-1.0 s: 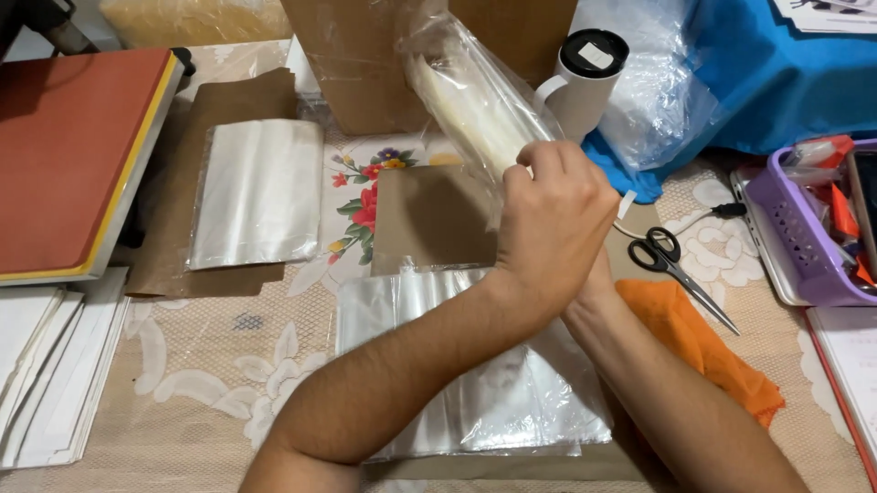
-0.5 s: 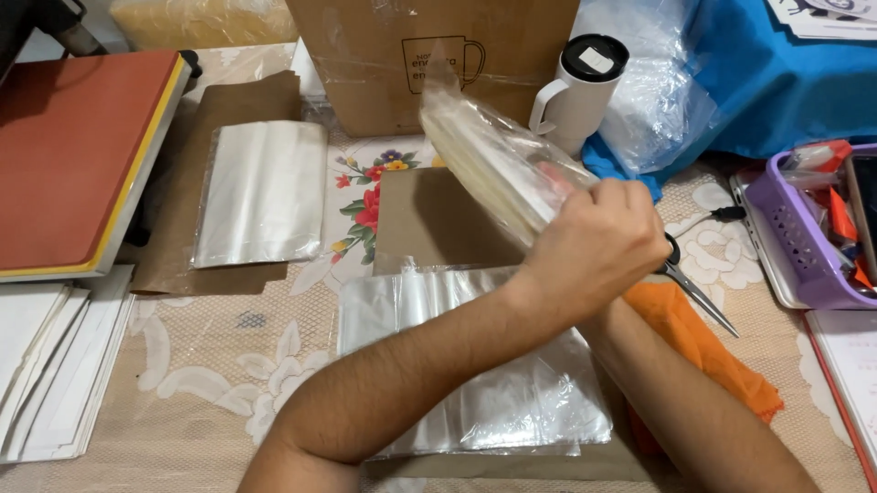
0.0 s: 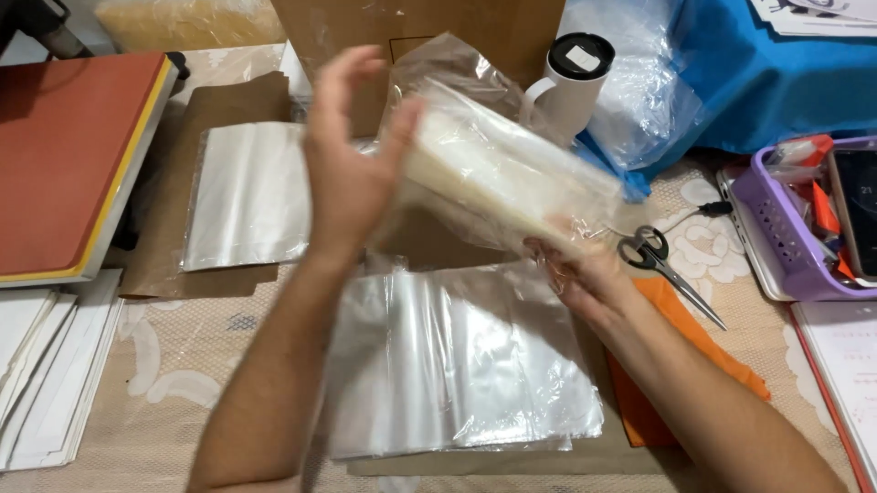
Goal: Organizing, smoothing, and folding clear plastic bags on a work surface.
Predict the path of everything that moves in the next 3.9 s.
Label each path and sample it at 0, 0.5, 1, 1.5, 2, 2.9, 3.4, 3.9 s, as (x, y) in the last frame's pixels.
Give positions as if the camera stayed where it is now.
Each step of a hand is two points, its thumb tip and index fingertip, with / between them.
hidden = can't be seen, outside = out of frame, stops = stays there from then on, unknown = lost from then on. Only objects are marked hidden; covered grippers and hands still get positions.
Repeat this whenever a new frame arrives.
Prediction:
clear plastic bag packed with a stack of plastic bags: (500, 171) (497, 199) (481, 186) (474, 169) (449, 168) (414, 109) (497, 143) (511, 134)
left hand: (438, 120)/(399, 71) (390, 189)/(405, 188) (352, 181)/(364, 201) (476, 206)/(460, 201) (459, 194)/(453, 188) (427, 175)/(496, 177) (468, 178)/(438, 126) (460, 158)/(452, 136)
right hand: (543, 243)/(546, 233) (552, 256)/(550, 251) (546, 229)/(540, 214) (520, 212)/(514, 193) (493, 174)/(509, 155) (435, 35)/(439, 48) (514, 29)/(513, 33) outside

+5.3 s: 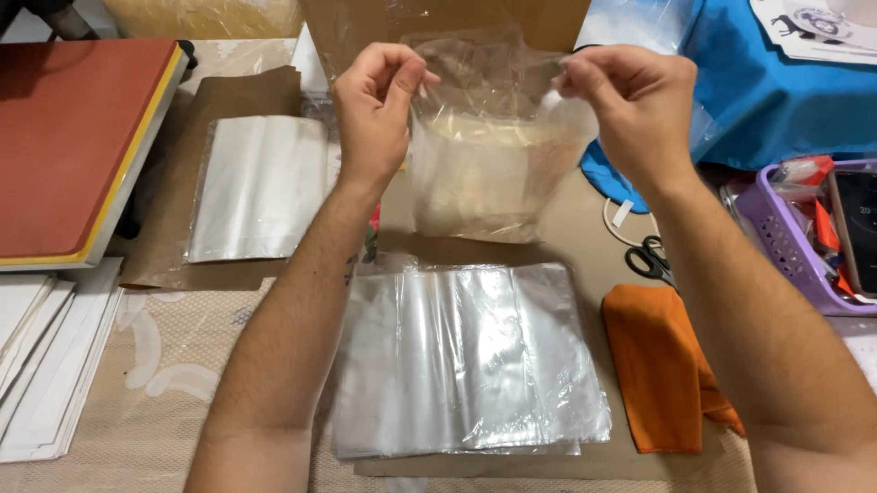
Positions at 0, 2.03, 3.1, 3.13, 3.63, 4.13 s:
clear plastic bag packed with a stack of plastic bags: (491, 153) (531, 151) (477, 148) (473, 148) (497, 240) (496, 222)
left hand: (419, 53)/(422, 69) (481, 189)/(478, 167) (446, 188)/(436, 158) (441, 188)/(432, 159) (451, 244)/(462, 224) (459, 222)/(453, 206)
right hand: (568, 54)/(566, 62) outside (528, 234)/(527, 204) (525, 240)/(524, 210) (542, 278)/(514, 246) (615, 240)/(681, 132)

